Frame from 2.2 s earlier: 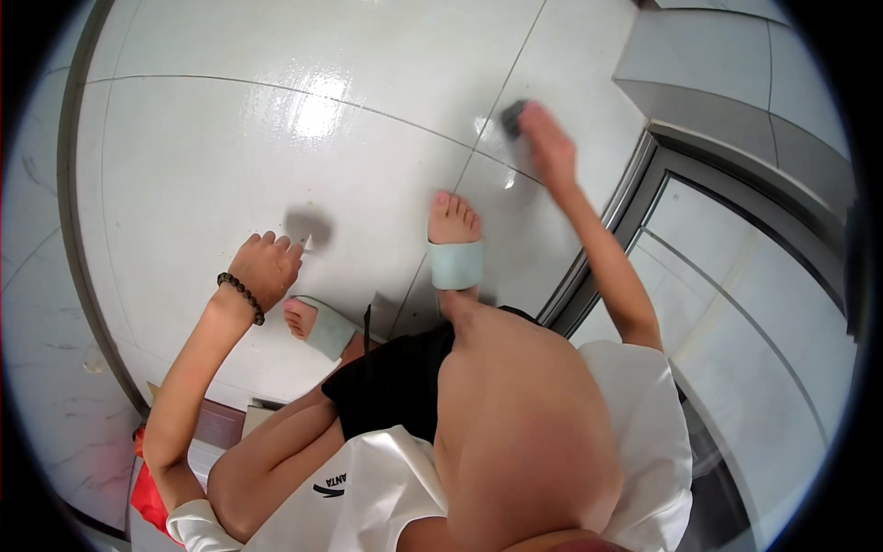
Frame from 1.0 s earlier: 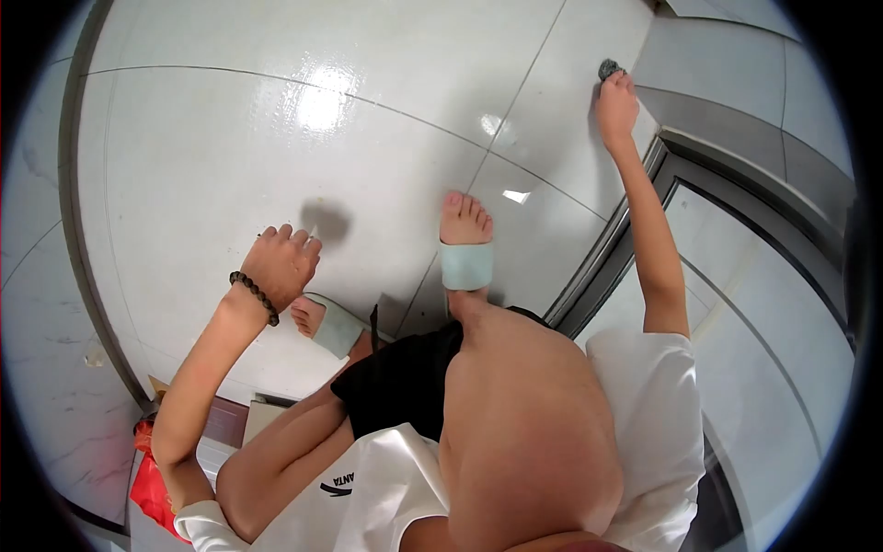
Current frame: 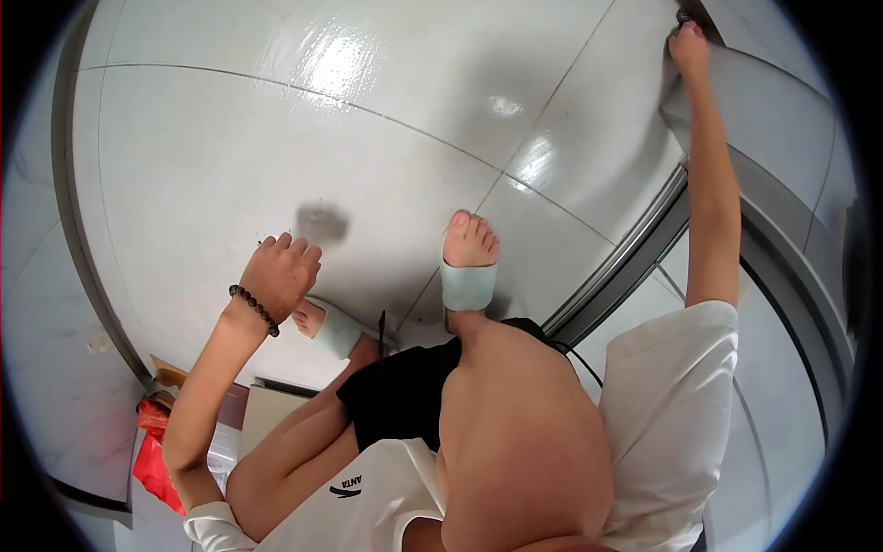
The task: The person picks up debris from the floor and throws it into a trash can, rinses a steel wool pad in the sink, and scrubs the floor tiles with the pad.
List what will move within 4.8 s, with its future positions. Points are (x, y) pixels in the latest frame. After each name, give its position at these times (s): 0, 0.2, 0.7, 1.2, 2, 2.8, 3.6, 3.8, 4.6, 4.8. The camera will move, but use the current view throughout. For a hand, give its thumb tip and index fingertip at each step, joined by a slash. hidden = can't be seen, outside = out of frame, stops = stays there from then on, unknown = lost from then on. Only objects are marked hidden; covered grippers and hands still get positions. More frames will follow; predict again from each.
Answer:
steel wool pad: (686, 19) (672, 43) (628, 121) (659, 134) (637, 181) (647, 172) (634, 193) (644, 176) (655, 156) (633, 189)
right hand: (677, 30)/(686, 26) (662, 56)/(675, 55) (627, 139)/(638, 125) (651, 148)/(661, 137) (634, 202)/(645, 184) (645, 194)/(652, 175) (632, 209)/(637, 204) (638, 192)/(645, 189) (644, 176)/(651, 173) (627, 205)/(633, 200)

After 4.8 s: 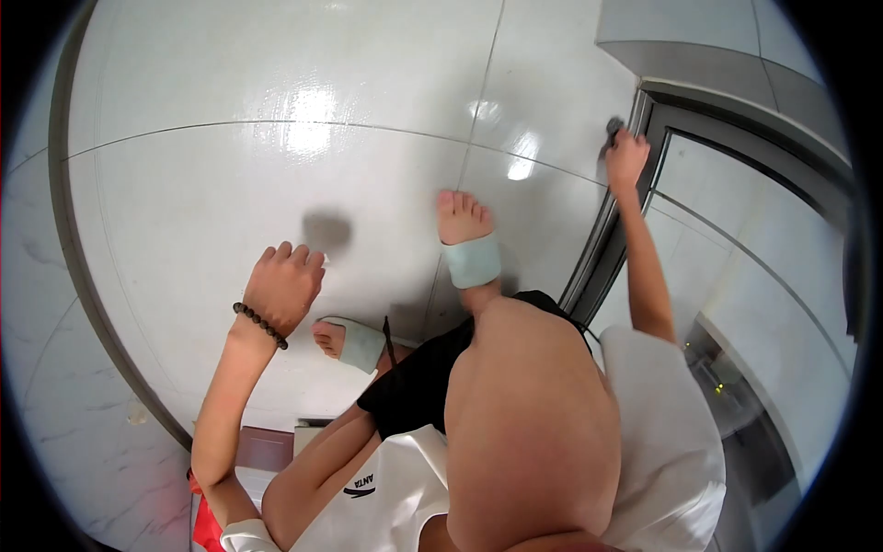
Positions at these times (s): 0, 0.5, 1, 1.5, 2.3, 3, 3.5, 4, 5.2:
steel wool pad: (615, 127) (627, 74) (623, 68) (594, 45) (592, 109) (586, 169) (616, 124) (613, 136) (612, 146)
right hand: (614, 144)/(619, 138) (626, 94)/(627, 91) (621, 79)/(624, 78) (598, 62)/(598, 55) outside (597, 189)/(590, 165) (616, 152)/(620, 128) (613, 158)/(615, 146) (611, 157)/(613, 154)

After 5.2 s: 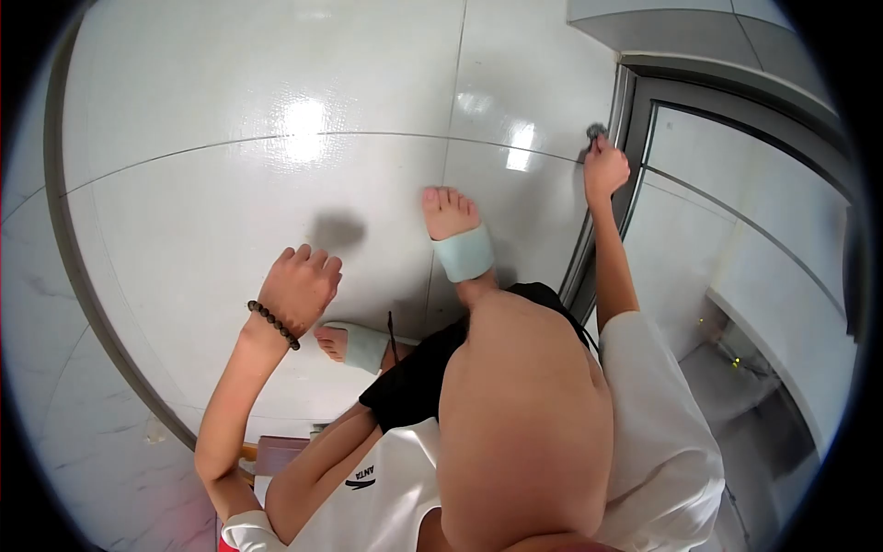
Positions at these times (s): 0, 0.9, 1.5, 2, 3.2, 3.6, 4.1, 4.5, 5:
steel wool pad: (596, 132) (594, 132) (532, 146) (543, 177) (581, 185) (581, 186) (600, 100) (595, 135) (608, 107)
left hand: (331, 277)/(322, 279) (336, 269)/(328, 269) (366, 289)/(362, 286) (383, 302)/(381, 295) (356, 315)/(346, 306) (359, 317)/(349, 309) (358, 318)/(347, 311) (361, 319)/(349, 311) (363, 323)/(347, 310)
right hand: (597, 143)/(598, 140) (594, 149)/(597, 135) (542, 165)/(534, 144) (556, 194)/(550, 172) (587, 203)/(590, 191) (587, 205)/(590, 193) (604, 121)/(606, 111) (597, 157)/(601, 148) (611, 129)/(612, 127)

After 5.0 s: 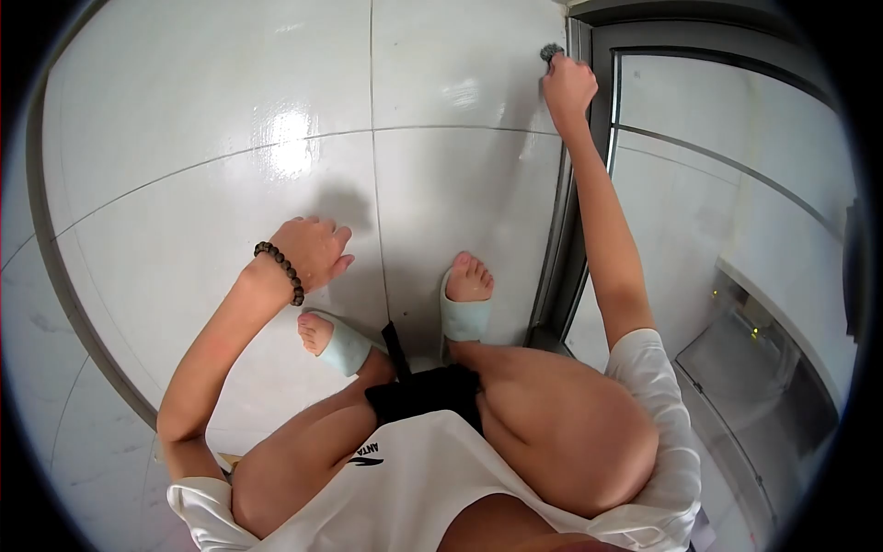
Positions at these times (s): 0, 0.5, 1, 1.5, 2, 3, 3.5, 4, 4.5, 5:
steel wool pad: (552, 54) (548, 115) (548, 12) (544, 88) (546, 35) (544, 62) outside (557, 19) outside (564, 12)
left hand: (344, 257)/(329, 246) (344, 255)/(330, 245) (342, 254)/(328, 245) (348, 253)/(335, 244) (341, 254)/(330, 245) (351, 250)/(339, 242) stops
right hand: (558, 73)/(558, 71) (555, 131)/(555, 116) (552, 29)/(553, 21) (555, 107)/(551, 92) (556, 55)/(553, 39) (557, 85)/(548, 62) (555, 6)/(561, 5) (557, 35)/(560, 24) (553, 4)/(562, 5) (559, 19)/(567, 19)

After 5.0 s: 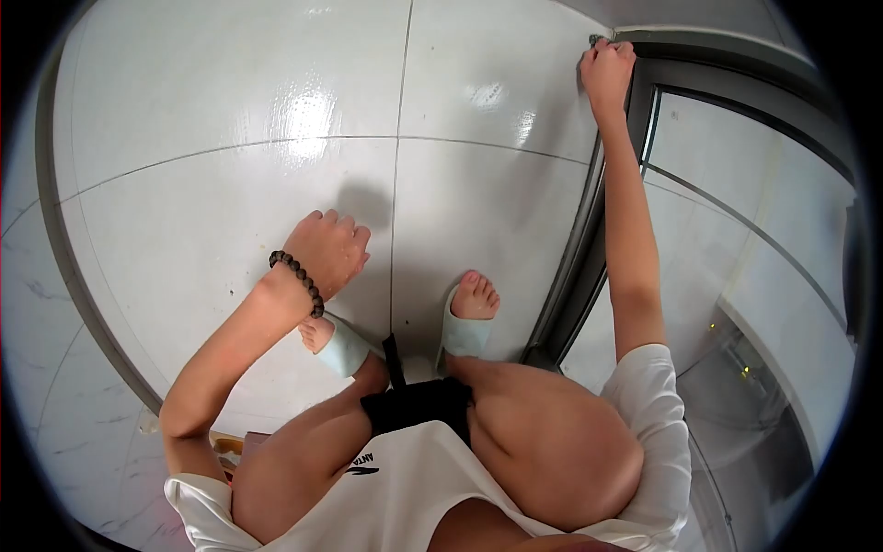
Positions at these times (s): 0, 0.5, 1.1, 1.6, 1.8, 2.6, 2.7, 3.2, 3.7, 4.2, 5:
steel wool pad: (597, 41) (591, 78) (525, 92) (407, 139) (439, 84) (322, 201) (319, 239) (296, 179) (295, 118) (279, 223) (280, 222)
left hand: (360, 255)/(345, 247) (367, 262)/(355, 253) (371, 269)/(359, 261) (393, 280)/(387, 273) (400, 286)/(398, 280) (390, 314)/(386, 311) (391, 315)/(387, 312) (394, 319)/(389, 313) (395, 322)/(390, 313) (396, 325)/(391, 315) (404, 321)/(398, 308)
right hand: (591, 49)/(599, 49) (580, 92)/(588, 70) (521, 123)/(522, 88) (434, 155)/(412, 137) (454, 109)/(436, 83) (347, 204)/(320, 197) (340, 237)/(312, 236) (318, 184)/(294, 177) (318, 126)/(291, 121) (297, 229)/(277, 226) (298, 232)/(277, 226)

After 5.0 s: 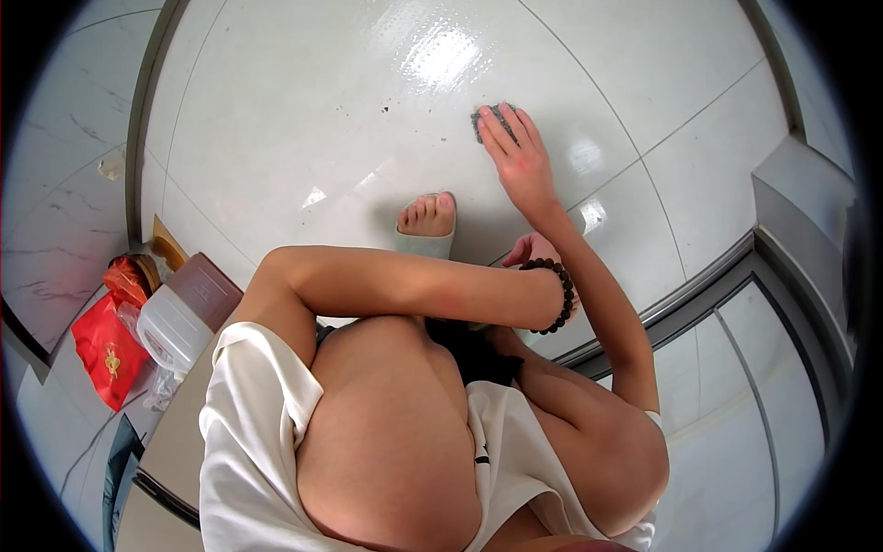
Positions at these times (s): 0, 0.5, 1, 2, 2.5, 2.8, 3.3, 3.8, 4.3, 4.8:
steel wool pad: (491, 123) (562, 75) (482, 95) (496, 56) (451, 101) (532, 69) (576, 87) (579, 89) stops
left hand: (516, 298)/(516, 282) (510, 301)/(508, 284) (501, 299)/(500, 283) (482, 305)/(480, 294) (486, 290)/(480, 291) (457, 202)/(457, 194) (390, 137)/(392, 106) (461, 236)/(487, 210) (478, 290)/(508, 281) (451, 252)/(484, 231)
right hand: (497, 147)/(486, 123) (568, 106)/(552, 75) (501, 115)/(483, 90) (516, 79)/(496, 55) (473, 118)/(449, 99) (550, 93)/(530, 66) (590, 110)/(577, 79) (591, 113)/(581, 84) (593, 117)/(583, 89) (592, 119)/(583, 90)

